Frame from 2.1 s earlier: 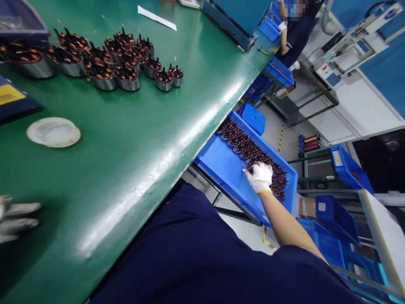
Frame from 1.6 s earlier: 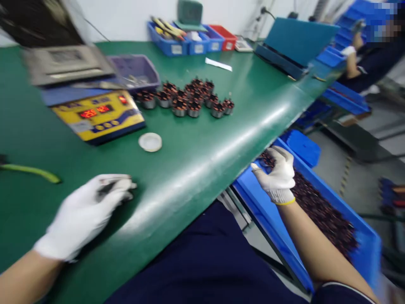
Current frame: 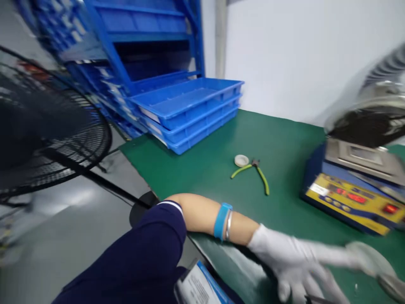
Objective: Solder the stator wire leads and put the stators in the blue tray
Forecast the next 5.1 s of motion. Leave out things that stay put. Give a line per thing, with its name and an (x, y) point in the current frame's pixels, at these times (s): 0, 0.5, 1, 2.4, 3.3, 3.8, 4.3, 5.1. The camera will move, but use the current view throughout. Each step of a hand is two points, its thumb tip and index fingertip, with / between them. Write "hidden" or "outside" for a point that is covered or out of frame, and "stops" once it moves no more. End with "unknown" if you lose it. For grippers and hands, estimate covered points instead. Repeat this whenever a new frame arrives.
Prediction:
copper-wound stator: hidden hidden (330, 278) outside (395, 256) (404, 187) outside outside
left hand: (358, 293)/outside outside/(345, 293) outside/(379, 278) (343, 262)/(322, 258) (335, 267)/(322, 266) (329, 265)/(322, 266) (328, 263)/(320, 263) (335, 266)/(326, 263)

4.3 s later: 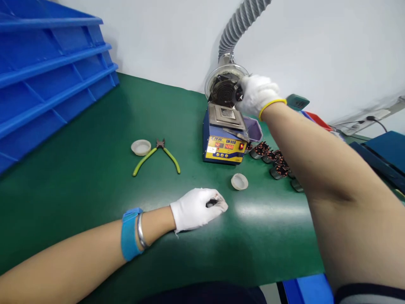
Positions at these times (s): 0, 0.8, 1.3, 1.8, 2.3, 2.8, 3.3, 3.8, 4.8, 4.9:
copper-wound stator: (240, 91) (302, 128) outside outside hidden hidden hidden hidden hidden hidden
copper-wound stator: (301, 183) (301, 183) (301, 183) (301, 183) (301, 183) (237, 220) (221, 206) (232, 218) (222, 214) (215, 206)
right hand: (231, 83)/(238, 95) (299, 126)/(296, 116) outside outside (298, 197)/(312, 185) (256, 239)/(258, 227) (267, 244)/(260, 230) (260, 224)/(252, 225) (292, 235)/(289, 241) (312, 226)/(304, 232)

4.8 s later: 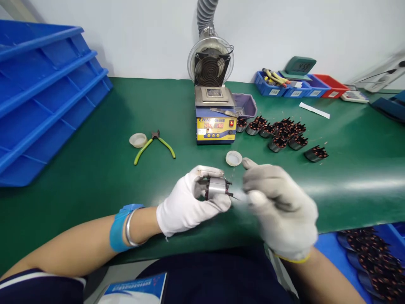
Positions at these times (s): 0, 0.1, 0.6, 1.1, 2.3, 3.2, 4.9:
copper-wound stator: (216, 188) (209, 182) (219, 198) (226, 200) (255, 161) (249, 151) (241, 64)
left hand: (231, 196)/(219, 177) (227, 191)/(210, 170) (226, 209)/(223, 167) (220, 178)/(208, 186) (213, 163)/(204, 169) (213, 165)/(205, 173) (214, 168)/(212, 163)
right hand: (259, 188)/(254, 193) (281, 179)/(275, 186) (211, 201)/(218, 176) (225, 205)/(226, 184) (244, 170)/(251, 155) (245, 155)/(241, 143) (234, 54)/(239, 65)

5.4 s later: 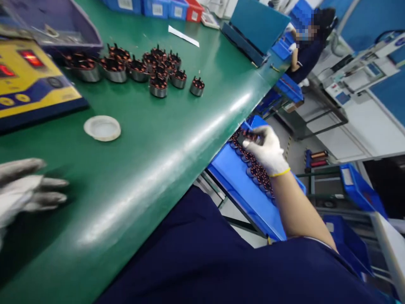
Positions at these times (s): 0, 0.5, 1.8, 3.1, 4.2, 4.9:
copper-wound stator: (251, 139) (250, 160) hidden hidden hidden hidden
copper-wound stator: (197, 86) (197, 86) (122, 183) (97, 178) (135, 188) (116, 163)
right hand: (240, 144)/(248, 134) (240, 160)/(248, 154) (77, 196)/(66, 179) (0, 223)/(13, 204) outside unknown

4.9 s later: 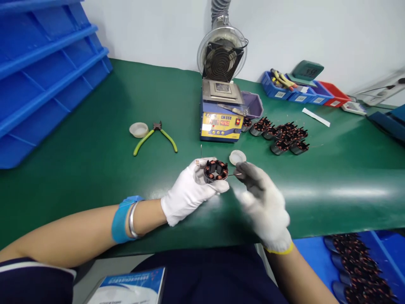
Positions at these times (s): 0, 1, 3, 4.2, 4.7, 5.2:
copper-wound stator: (216, 171) (248, 188) (251, 65) (248, 49) (374, 235) (356, 272)
left hand: (232, 187)/(216, 162) (228, 176)/(214, 185) (217, 166)/(215, 165) (215, 168)/(215, 171) unknown

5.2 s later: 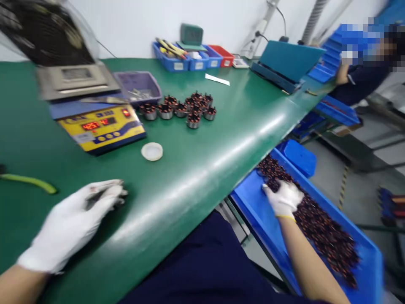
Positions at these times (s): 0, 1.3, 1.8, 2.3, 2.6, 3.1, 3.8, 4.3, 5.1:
copper-wound stator: (209, 113) (119, 216) (116, 250) (121, 233) (126, 223) (121, 240) (144, 199) (146, 199) (158, 186)
left hand: (119, 188)/(117, 186) (79, 211)/(124, 196) (26, 184)/(80, 221) (79, 204)/(113, 218) (93, 198)/(141, 212) (77, 191)/(127, 207) (125, 233)/(114, 257) (126, 216)/(122, 232) (99, 219)/(98, 223)
right hand: (266, 183)/(271, 182) (121, 225)/(115, 209) (96, 231)/(109, 239) (90, 230)/(102, 236) (140, 192)/(128, 179) (122, 253)/(87, 232) (142, 207)/(129, 194) (142, 206)/(128, 195) (146, 201)/(153, 176)

